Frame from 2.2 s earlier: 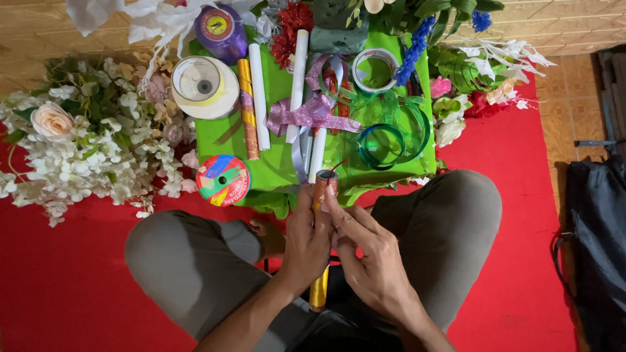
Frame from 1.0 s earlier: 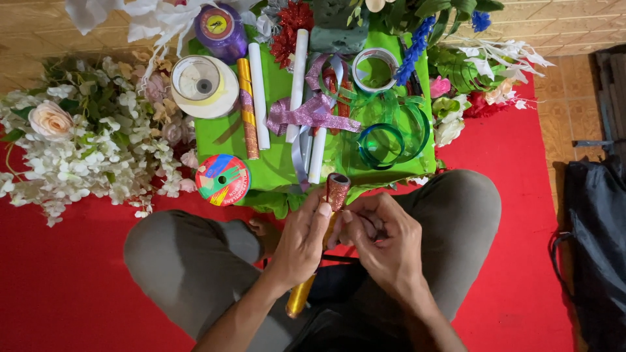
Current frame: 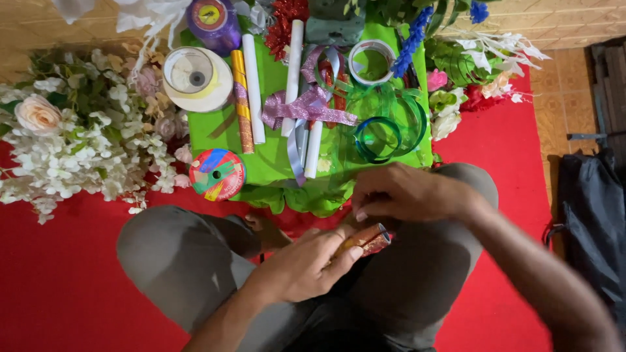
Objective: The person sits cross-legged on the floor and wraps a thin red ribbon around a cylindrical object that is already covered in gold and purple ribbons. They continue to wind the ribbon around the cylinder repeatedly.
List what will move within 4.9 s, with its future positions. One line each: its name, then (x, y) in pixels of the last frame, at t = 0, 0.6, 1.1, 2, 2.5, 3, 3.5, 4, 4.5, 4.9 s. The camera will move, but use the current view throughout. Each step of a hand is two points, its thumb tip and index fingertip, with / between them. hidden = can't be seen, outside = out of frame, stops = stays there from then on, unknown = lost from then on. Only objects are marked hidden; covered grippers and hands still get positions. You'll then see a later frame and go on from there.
gold and purple ribbon-wrapped tube: (337, 256) (339, 229) (317, 261) (321, 267) (321, 267) (317, 271) (316, 271) (315, 268) (313, 271) (311, 258)
thin red ribbon: (366, 235) (359, 217) (353, 202) (353, 211) (351, 212) (352, 215) (352, 220) (348, 219) (347, 221) (346, 204)
left hand: (357, 252)/(354, 244) (352, 221)/(347, 220) (352, 213)/(352, 221) (345, 212)/(355, 229) (347, 214)/(356, 229) (347, 212)/(356, 226) (344, 210)/(360, 210) (339, 209)/(353, 208) (335, 214)/(347, 214) (339, 219)/(344, 213)
right hand: (358, 213)/(359, 215) (356, 225)/(356, 225) (358, 218)/(354, 208) (360, 220)/(359, 222) (358, 222)/(358, 226) (355, 226)/(356, 223) (367, 224)/(365, 220) (359, 223)/(358, 218) (358, 224)/(357, 222) (365, 217)/(357, 193)

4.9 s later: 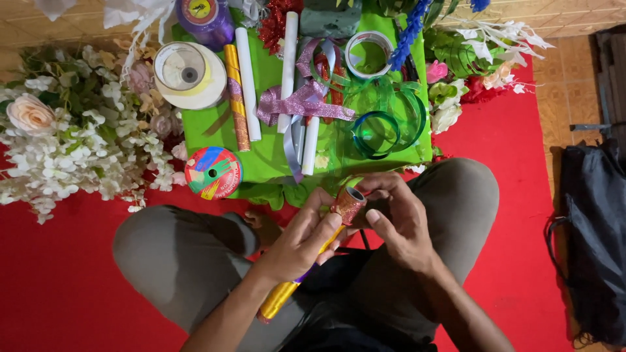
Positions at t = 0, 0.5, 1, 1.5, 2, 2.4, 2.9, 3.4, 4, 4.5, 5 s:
gold and purple ribbon-wrapped tube: (310, 258) (298, 235) (299, 211) (283, 226) (287, 231) (286, 234) (287, 238) (287, 241) (297, 206) (299, 208) (300, 222)
thin red ribbon: (345, 203) (329, 196) (325, 177) (315, 176) (311, 177) (307, 179) (307, 186) (308, 192) (319, 166) (320, 170) (319, 172)
left hand: (338, 218)/(343, 212) (326, 203)/(329, 200) (323, 196)/(318, 185) (304, 173)/(310, 177) (301, 172)/(308, 177) (298, 170)/(310, 171) (297, 178)/(326, 156) (297, 186)/(329, 168) (324, 194)/(301, 156) (323, 191)/(313, 165) (317, 198)/(312, 172)
right hand: (364, 216)/(356, 192) (327, 219)/(318, 185) (327, 196)/(318, 165) (323, 197)/(320, 168) (319, 185)/(319, 158) (315, 184)/(311, 176) (315, 184)/(313, 183) (313, 193)/(311, 193) (322, 165)/(321, 170) (333, 164)/(323, 166) (341, 181)/(322, 167)

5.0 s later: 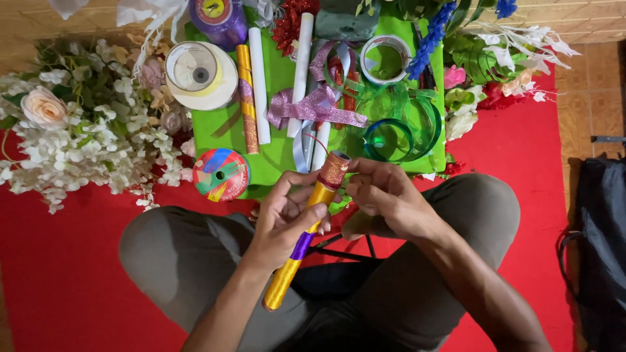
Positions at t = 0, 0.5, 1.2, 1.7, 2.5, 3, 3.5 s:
gold and purple ribbon-wrapped tube: (306, 233) (306, 238) (312, 218) (308, 229) (307, 241) (307, 243) (308, 232)
left hand: (325, 209)/(321, 182) (318, 214)/(322, 184) (341, 208)/(309, 167) (331, 199)/(318, 183) (323, 201)/(319, 182) (322, 202)/(329, 189) (323, 189)/(324, 199)
right hand: (351, 193)/(332, 177) (340, 195)/(336, 195) (336, 176)/(337, 187) (353, 172)/(339, 170) (342, 187)/(331, 180) (338, 188)/(331, 191) (336, 187)/(328, 187)

